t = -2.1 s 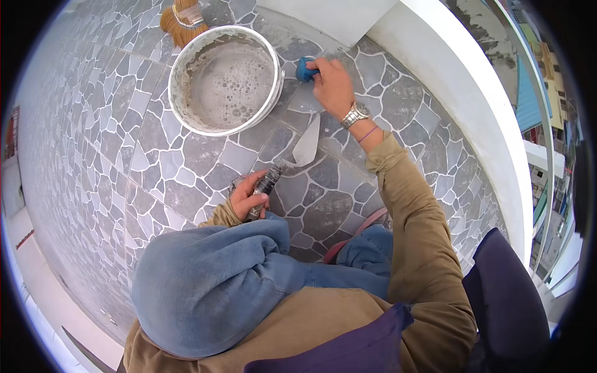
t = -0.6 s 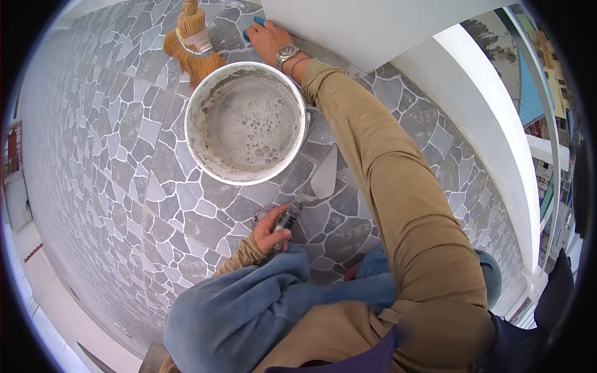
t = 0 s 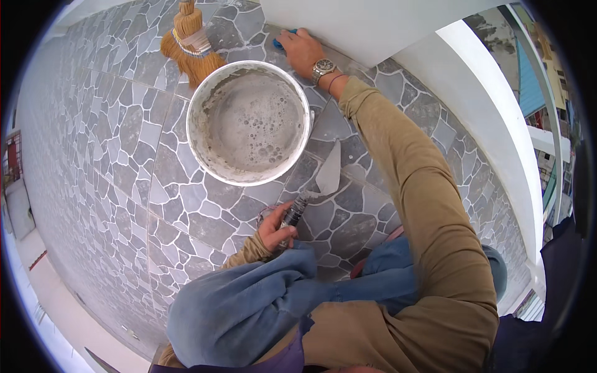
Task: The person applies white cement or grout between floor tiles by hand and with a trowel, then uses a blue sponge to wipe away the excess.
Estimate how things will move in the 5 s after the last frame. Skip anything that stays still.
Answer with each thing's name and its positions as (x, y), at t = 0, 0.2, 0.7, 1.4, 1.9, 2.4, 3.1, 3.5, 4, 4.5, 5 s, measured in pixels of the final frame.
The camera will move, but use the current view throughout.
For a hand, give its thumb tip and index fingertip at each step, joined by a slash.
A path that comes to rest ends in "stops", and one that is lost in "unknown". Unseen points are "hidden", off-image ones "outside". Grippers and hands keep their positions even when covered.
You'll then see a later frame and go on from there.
blue sponge: (284, 39) (255, 26) (363, 73) (322, 52) (310, 49) (347, 65) (287, 87) (242, 109) (222, 100) (193, 88) (317, 55)
pointed metal trowel: (311, 195) (312, 194) (311, 194) (313, 191) (310, 194) (311, 191) (315, 181) (314, 183) (307, 188) stops
left hand: (293, 229)/(295, 204) (291, 230)/(294, 202) (289, 228)/(291, 200) (290, 226)/(293, 199) (291, 229)/(295, 204) (292, 225)/(293, 199) (306, 211)/(306, 186) (305, 212)/(306, 187) (291, 219)/(292, 194) (285, 225)/(288, 200) (291, 226)/(292, 201)
right hand: (286, 47)/(280, 40) (258, 37)/(254, 32) (368, 86)/(359, 76) (330, 62)/(321, 52) (313, 54)/(304, 48) (352, 73)/(345, 64) (267, 106)/(257, 90) (239, 117)/(241, 104) (234, 98)/(231, 92) (201, 115)/(180, 78) (326, 63)/(319, 50)

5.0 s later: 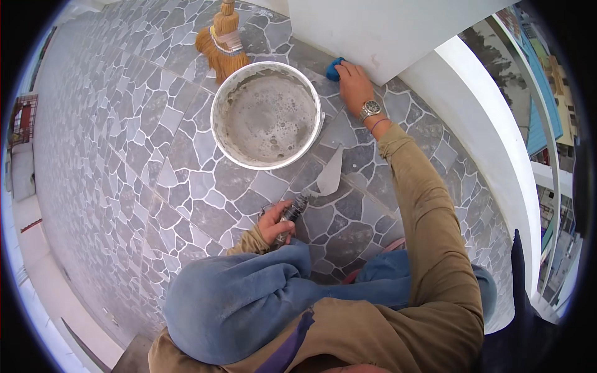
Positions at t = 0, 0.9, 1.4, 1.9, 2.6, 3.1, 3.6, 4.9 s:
blue sponge: (335, 70) (354, 79) (293, 48) (367, 87) (345, 90) (293, 64) (340, 91) (407, 125)
pointed metal trowel: (311, 193) (312, 193) (310, 193) (311, 191) (310, 193) (327, 192) (319, 197) (320, 198)
white bucket: (267, 116) (267, 116) (267, 116) (267, 116) (267, 116) (267, 116) (265, 115) (205, 105)
left hand: (291, 225)/(295, 203) (291, 225)/(297, 202) (285, 226)/(291, 201) (289, 222)/(293, 199) (287, 225)/(290, 201) (301, 229)/(303, 199) (250, 153)/(258, 153) (301, 217)/(296, 195)
right hand: (342, 78)/(337, 66) (362, 92)/(353, 83) (301, 60)/(298, 59) (373, 104)/(366, 95) (353, 103)/(343, 95) (303, 69)/(302, 68) (351, 96)/(343, 86) (424, 133)/(411, 125)

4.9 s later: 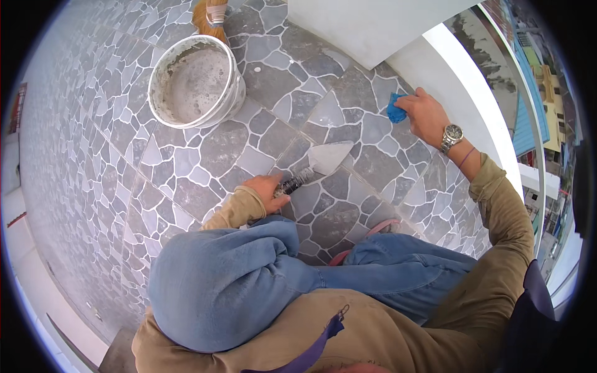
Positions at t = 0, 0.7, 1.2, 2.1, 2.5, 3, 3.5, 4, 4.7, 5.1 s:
blue sponge: (396, 107) (444, 159) (447, 166) (436, 150) (437, 152) (438, 152) (435, 144) (427, 145) (415, 132) (401, 148)
pointed metal trowel: (309, 173) (268, 78) (295, 72) (286, 71) (303, 76) (301, 75) (288, 60) (296, 74) (286, 79) (290, 77)
left hand: (288, 194)/(283, 173) (267, 118)/(254, 107) (286, 110)/(274, 95) (280, 110)/(269, 96) (289, 115)/(281, 101) (292, 110)/(281, 96) (286, 97)/(278, 86) (293, 105)/(281, 88) (282, 116)/(267, 90) (294, 85)/(281, 62)
right hand: (413, 117)/(400, 108) (454, 172)/(450, 158) (456, 179)/(454, 165) (448, 163)/(444, 149) (449, 163)/(446, 150) (450, 164)/(446, 151) (444, 158)/(440, 144) (436, 159)/(431, 145) (422, 145)/(419, 135) (407, 157)/(404, 147)

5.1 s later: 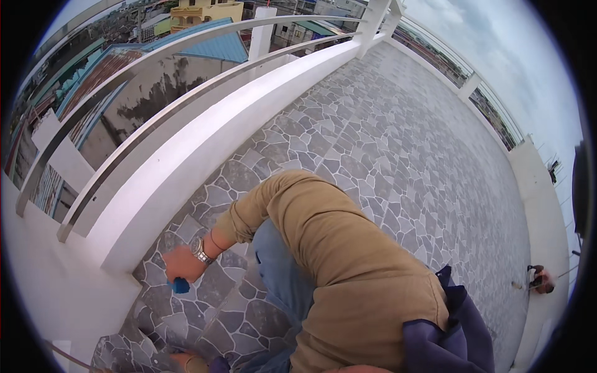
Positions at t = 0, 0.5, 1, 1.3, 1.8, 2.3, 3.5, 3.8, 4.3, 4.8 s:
blue sponge: (180, 285) (180, 288) (177, 277) (179, 285) (184, 298) (186, 294) (183, 292) (175, 297) (140, 308) (122, 338)
pointed metal trowel: (155, 343) (158, 347) (143, 339) (155, 333) (149, 343) (151, 338) (137, 349) (146, 353) (215, 359) (212, 360)
left hand: (162, 337)/(147, 343) (186, 349)/(169, 355) (169, 340)/(157, 345) (178, 332)/(165, 339) (181, 340)/(163, 346) (179, 344)/(165, 345) (160, 343)/(151, 347) (169, 347)/(159, 353) (246, 362)/(229, 362) (241, 366)/(229, 361)
right hand: (186, 279)/(179, 281) (185, 276)/(176, 283) (181, 264)/(172, 274) (200, 271)/(196, 277) (185, 282)/(177, 296) (192, 280)/(183, 290) (187, 279)/(178, 289) (178, 285)/(171, 295) (147, 306)/(136, 308) (127, 337)/(122, 337)

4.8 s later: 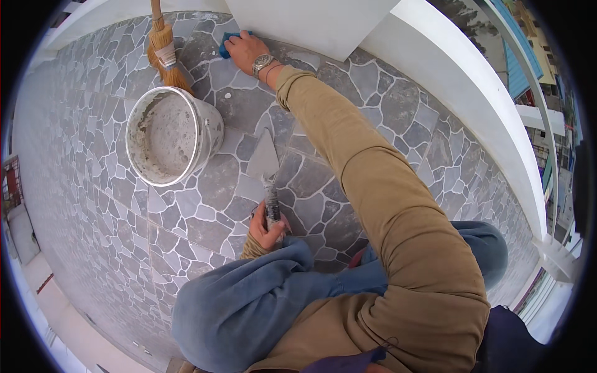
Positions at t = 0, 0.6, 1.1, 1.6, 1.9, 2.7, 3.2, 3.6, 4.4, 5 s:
blue sponge: (229, 45) (246, 48) (322, 69) (338, 85) (334, 83) stops
pointed metal trowel: (269, 179) (265, 180) (266, 171) (258, 107) (253, 104) (250, 99) (255, 94) (256, 92) (265, 86) (267, 90)
left hand: (281, 222)/(274, 198) (280, 223)/(273, 199) (280, 213)/(268, 187) (272, 144)/(256, 115) (256, 149)/(254, 114) (237, 148)/(251, 107) (238, 143)/(252, 102) (246, 143)/(257, 99) (251, 132)/(263, 95) (275, 141)/(270, 100)
right hand: (236, 52)/(230, 44) (255, 56)/(248, 50) (331, 82)/(324, 75) (346, 96)/(338, 85) (344, 96)/(335, 83) (342, 94)/(335, 81) stops

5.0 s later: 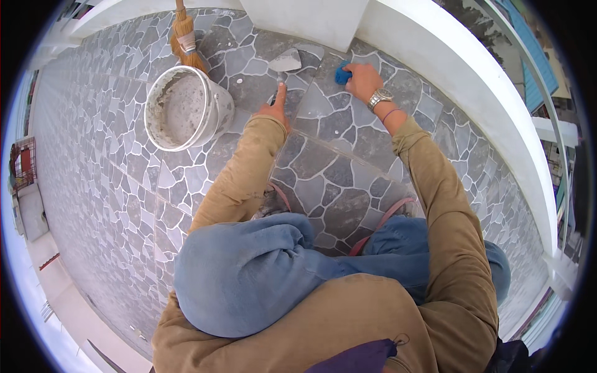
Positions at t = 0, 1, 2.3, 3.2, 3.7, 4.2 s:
pointed metal trowel: (281, 76) (267, 67) (278, 71) (267, 67) (276, 66) (278, 69)
left hand: (285, 122)/(283, 85) (278, 110)/(271, 75) (277, 103)/(273, 76) (284, 103)/(276, 75) stops

